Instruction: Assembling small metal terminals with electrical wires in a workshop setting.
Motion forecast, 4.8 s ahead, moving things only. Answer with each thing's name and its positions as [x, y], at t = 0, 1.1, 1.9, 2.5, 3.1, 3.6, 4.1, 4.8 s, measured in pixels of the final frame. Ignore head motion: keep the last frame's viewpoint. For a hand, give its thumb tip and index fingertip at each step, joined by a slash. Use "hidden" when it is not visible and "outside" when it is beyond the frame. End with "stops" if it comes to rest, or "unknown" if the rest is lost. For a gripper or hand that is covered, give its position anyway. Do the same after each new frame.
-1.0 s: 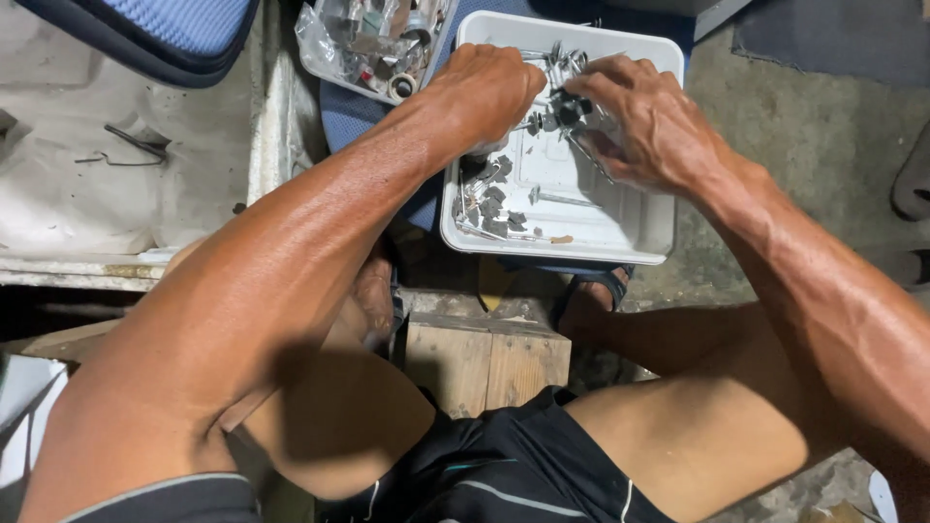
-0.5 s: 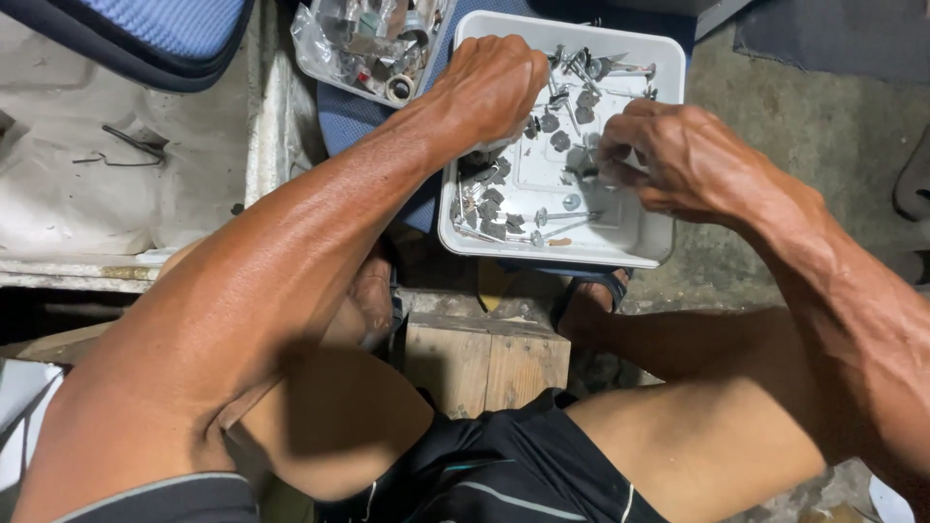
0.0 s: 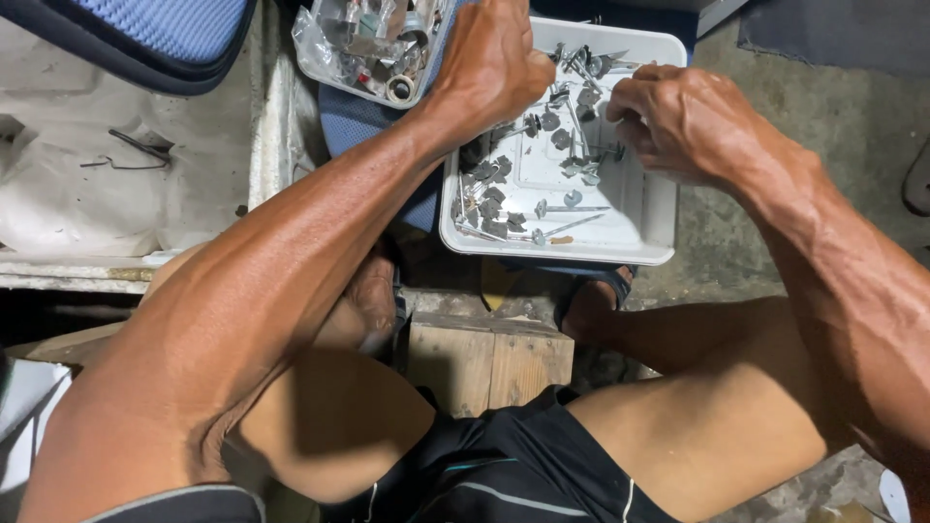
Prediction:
silver roofing nail: hidden [626, 66] [608, 108] [624, 93] [617, 112] hidden hidden hidden
silver roofing nail with washer: [613, 151] [613, 151] [613, 151] [613, 151] [613, 151] [622, 145] [635, 92] [612, 105]
left hand: [519, 67]/[514, 43] [532, 80]/[544, 88] [601, 91]/[605, 57] [604, 89]/[600, 108] [590, 109]/[589, 119] [531, 117]/[537, 121] [611, 105]/[597, 116] [595, 112]/[595, 92]
right hand: [633, 119]/[623, 129] [656, 88]/[659, 89] [620, 106]/[625, 123] [639, 92]/[648, 86] [642, 105]/[642, 115] [633, 156]/[630, 147] [650, 97]/[651, 77] [627, 107]/[639, 113]

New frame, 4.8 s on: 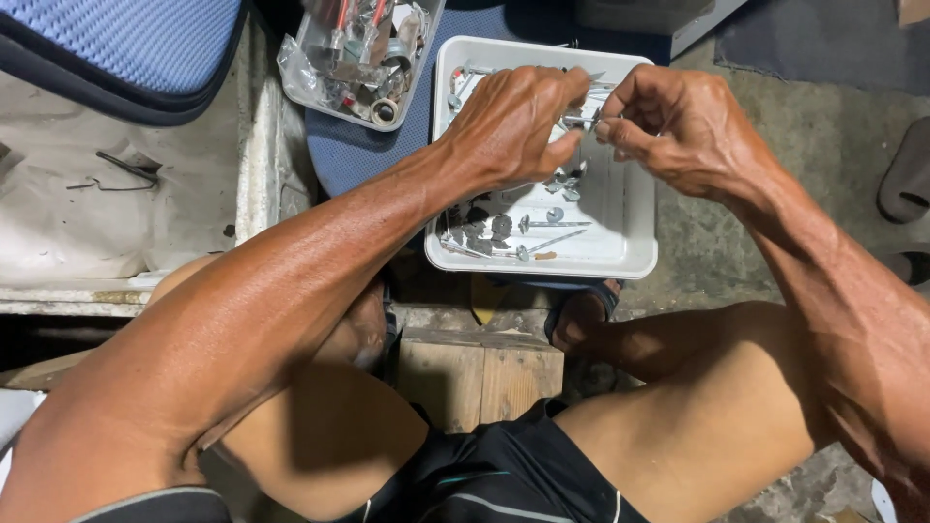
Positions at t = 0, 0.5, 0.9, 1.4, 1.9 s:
silver roofing nail with washer: [584, 122] [579, 148] hidden hidden hidden
silver umbrella-head nail: hidden hidden [569, 175] [572, 181] [589, 137]
left hand: [571, 128]/[570, 109] [551, 157]/[548, 145] [529, 138]/[525, 135] [549, 161]/[557, 156] [563, 144]/[562, 153]
right hand: [599, 124]/[612, 129] [604, 143]/[606, 157] [616, 140]/[614, 123] [596, 173]/[589, 178] [603, 138]/[597, 126]

